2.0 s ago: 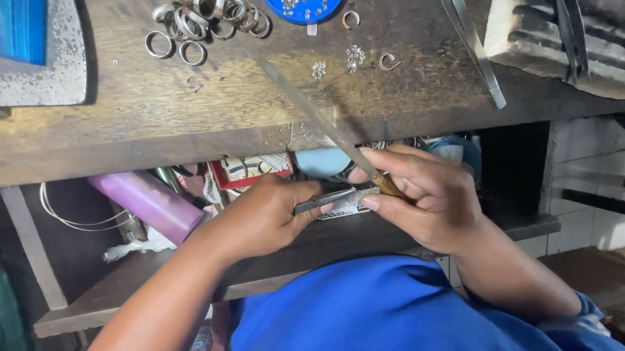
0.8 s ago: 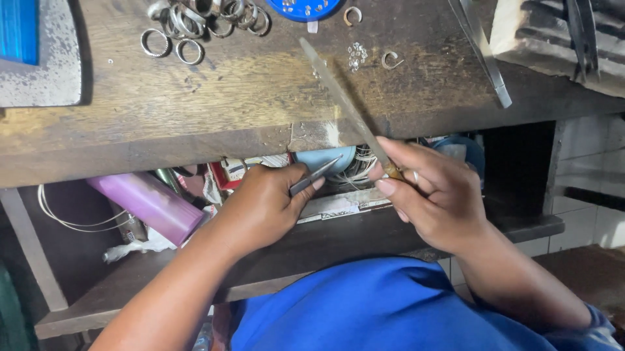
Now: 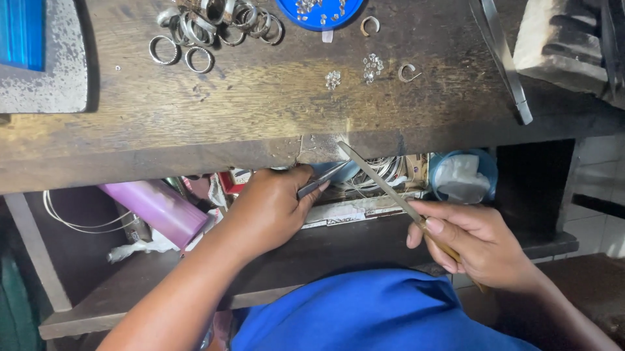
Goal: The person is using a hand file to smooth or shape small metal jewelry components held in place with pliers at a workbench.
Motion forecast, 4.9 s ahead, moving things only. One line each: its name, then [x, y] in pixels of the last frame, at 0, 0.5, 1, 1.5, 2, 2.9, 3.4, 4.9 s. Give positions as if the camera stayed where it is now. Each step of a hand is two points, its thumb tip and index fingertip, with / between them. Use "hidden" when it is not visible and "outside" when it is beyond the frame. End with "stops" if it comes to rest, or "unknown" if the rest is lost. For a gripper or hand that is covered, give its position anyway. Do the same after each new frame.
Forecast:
hand file with wooden handle: [405, 207] [399, 202] [398, 203] [397, 203] [420, 114] [420, 151] [422, 129] [486, 42]
needle-nose pliers: [314, 184] [314, 185] [314, 186] [313, 186] [317, 209] [337, 201] [335, 198] [312, 186]
left hand: [319, 189]/[305, 195] [322, 188]/[304, 198] [321, 188]/[306, 200] [323, 187]/[306, 201] [331, 216]/[309, 224] [320, 206]/[319, 202] [319, 212]/[314, 200] [339, 187]/[335, 190]
right hand: [434, 226]/[412, 200] [427, 225]/[408, 198] [421, 223]/[402, 196] [423, 227]/[406, 202] [462, 165]/[447, 112] [397, 205]/[395, 174] [391, 186]/[391, 168] [429, 97]/[427, 87]

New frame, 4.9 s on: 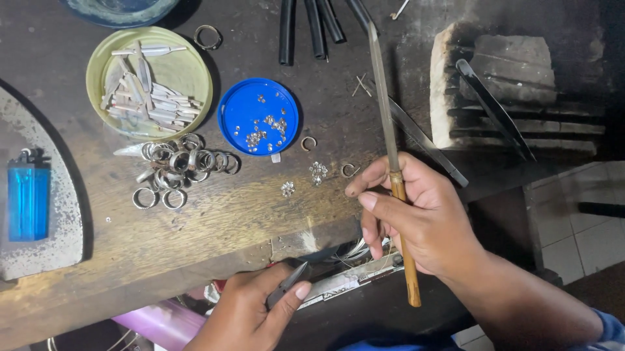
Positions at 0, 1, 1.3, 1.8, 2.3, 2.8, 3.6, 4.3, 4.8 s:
hand file with wooden handle: [392, 151] [387, 158] [387, 157] [386, 155] [385, 155] [385, 155] [319, 143] [279, 185] [300, 167]
left hand: [306, 285]/[307, 284] [303, 287]/[309, 278] [304, 289]/[303, 283] [304, 287]/[294, 293] [302, 288]/[289, 297] [302, 288]/[291, 294] [292, 287]/[287, 288] [291, 288]/[282, 288] [291, 287]/[279, 292]
right hand: [361, 198]/[357, 190] [357, 207]/[359, 198] [357, 207]/[357, 196] [358, 207]/[357, 198] [355, 208]/[358, 199] [357, 207]/[362, 194] [309, 197]/[305, 185] [287, 219]/[271, 208] [300, 205]/[276, 193]

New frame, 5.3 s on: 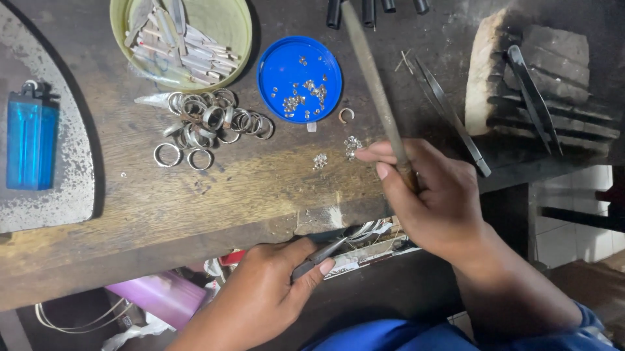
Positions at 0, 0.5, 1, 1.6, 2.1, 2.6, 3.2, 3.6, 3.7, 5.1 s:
hand file with wooden handle: [394, 137] [387, 144] [377, 150] [339, 151] [407, 146] [418, 203] [407, 203] [408, 202] [407, 203] [404, 193]
needle-nose pliers: [311, 261] [313, 261] [314, 262] [316, 265] [316, 264] [323, 270] [317, 258] [316, 256] [316, 255] [325, 278]
left hand: [329, 264]/[322, 260] [331, 262]/[329, 252] [333, 264]/[343, 240] [337, 267]/[343, 239] [339, 277]/[324, 276] [333, 285]/[321, 265] [322, 272]/[306, 258] [319, 272]/[304, 257] [320, 271]/[302, 256] [340, 291]/[312, 305]
right hand: [385, 167]/[370, 151] [384, 167]/[369, 149] [364, 171]/[366, 158] [362, 172]/[359, 155] [384, 189]/[381, 164] [386, 242]/[373, 194] [374, 247]/[363, 200] [373, 246]/[367, 204] [372, 247]/[366, 204] [370, 271]/[369, 236]

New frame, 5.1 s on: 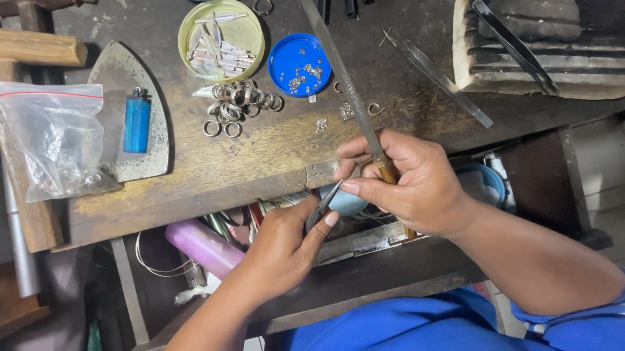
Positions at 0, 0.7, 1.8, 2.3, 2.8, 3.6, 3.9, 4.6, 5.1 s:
hand file with wooden handle: [362, 117] [359, 119] [364, 111] [395, 206] [368, 212] [376, 224] [370, 212] [380, 221] [374, 213]
needle-nose pliers: [321, 208] [321, 208] [324, 209] [334, 210] stops
left hand: [333, 217]/[313, 231] [335, 219]/[317, 229] [341, 213]/[319, 234] [344, 212]/[332, 233] [347, 208]/[344, 225] stops
right hand: [345, 186]/[341, 156] [345, 187]/[339, 157] [354, 166]/[346, 130] [410, 232]/[397, 198] [382, 229]/[367, 203] [387, 241]/[373, 216] [383, 228]/[368, 204] [392, 236]/[377, 208] [385, 226]/[371, 205]

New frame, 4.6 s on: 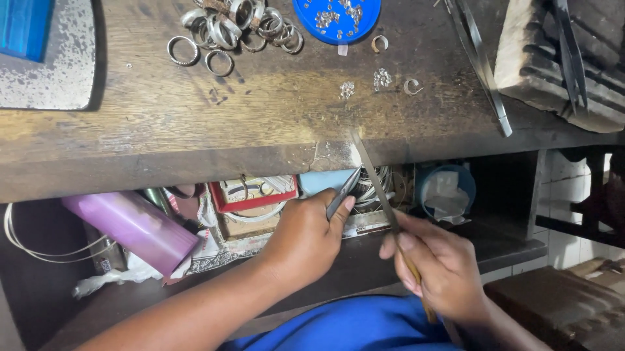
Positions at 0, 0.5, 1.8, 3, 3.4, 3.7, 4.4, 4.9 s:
hand file with wooden handle: [393, 221] [386, 211] [386, 165] [395, 203] [395, 202] [411, 221] [424, 221] [412, 223]
needle-nose pliers: [339, 198] [336, 199] [341, 222] [325, 194] stops
left hand: [350, 201]/[339, 221] [348, 202]/[338, 217] [357, 231]/[339, 226] [335, 195]/[316, 210] [333, 197]/[316, 210] [334, 196]/[313, 211] [326, 201]/[317, 210] [327, 200]/[315, 212]
right hand: [404, 240]/[391, 206] [399, 229]/[382, 201] [388, 210]/[407, 165] [412, 220]/[391, 192] [414, 222]/[398, 196] [430, 241]/[416, 212] [443, 240]/[423, 212] [429, 239]/[408, 215]

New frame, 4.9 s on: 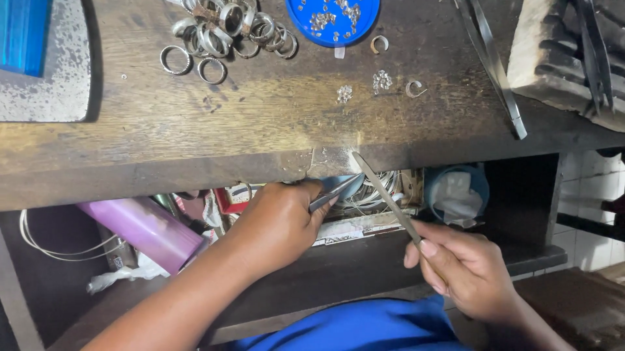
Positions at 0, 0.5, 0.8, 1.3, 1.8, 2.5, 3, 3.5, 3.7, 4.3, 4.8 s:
hand file with wooden handle: [410, 229] [411, 229] [412, 187] [388, 193] [385, 189] [357, 187] [364, 183] [362, 181] [364, 185] [368, 184] [396, 158]
needle-nose pliers: [325, 198] [325, 199] [325, 196] [326, 196] [324, 197] [330, 227] [329, 227] [328, 228] [327, 229] [329, 229] [320, 204]
left hand: [324, 204]/[313, 216] [323, 205]/[315, 217] [322, 207]/[310, 215] [318, 209]/[313, 208] [323, 206]/[310, 212] [346, 235]/[326, 238] [345, 238]/[327, 236] [327, 238]/[316, 237] [329, 238]/[315, 237] [338, 239]/[319, 236] [333, 210]/[305, 221]
right hand: [427, 247]/[406, 220] [427, 248]/[405, 221] [433, 214]/[421, 181] [411, 215]/[394, 185] [412, 215]/[392, 185] [380, 219]/[377, 181] [376, 216]/[385, 180] [375, 221]/[386, 179] [382, 217]/[393, 184] [378, 219]/[395, 183] [397, 195]/[407, 152]

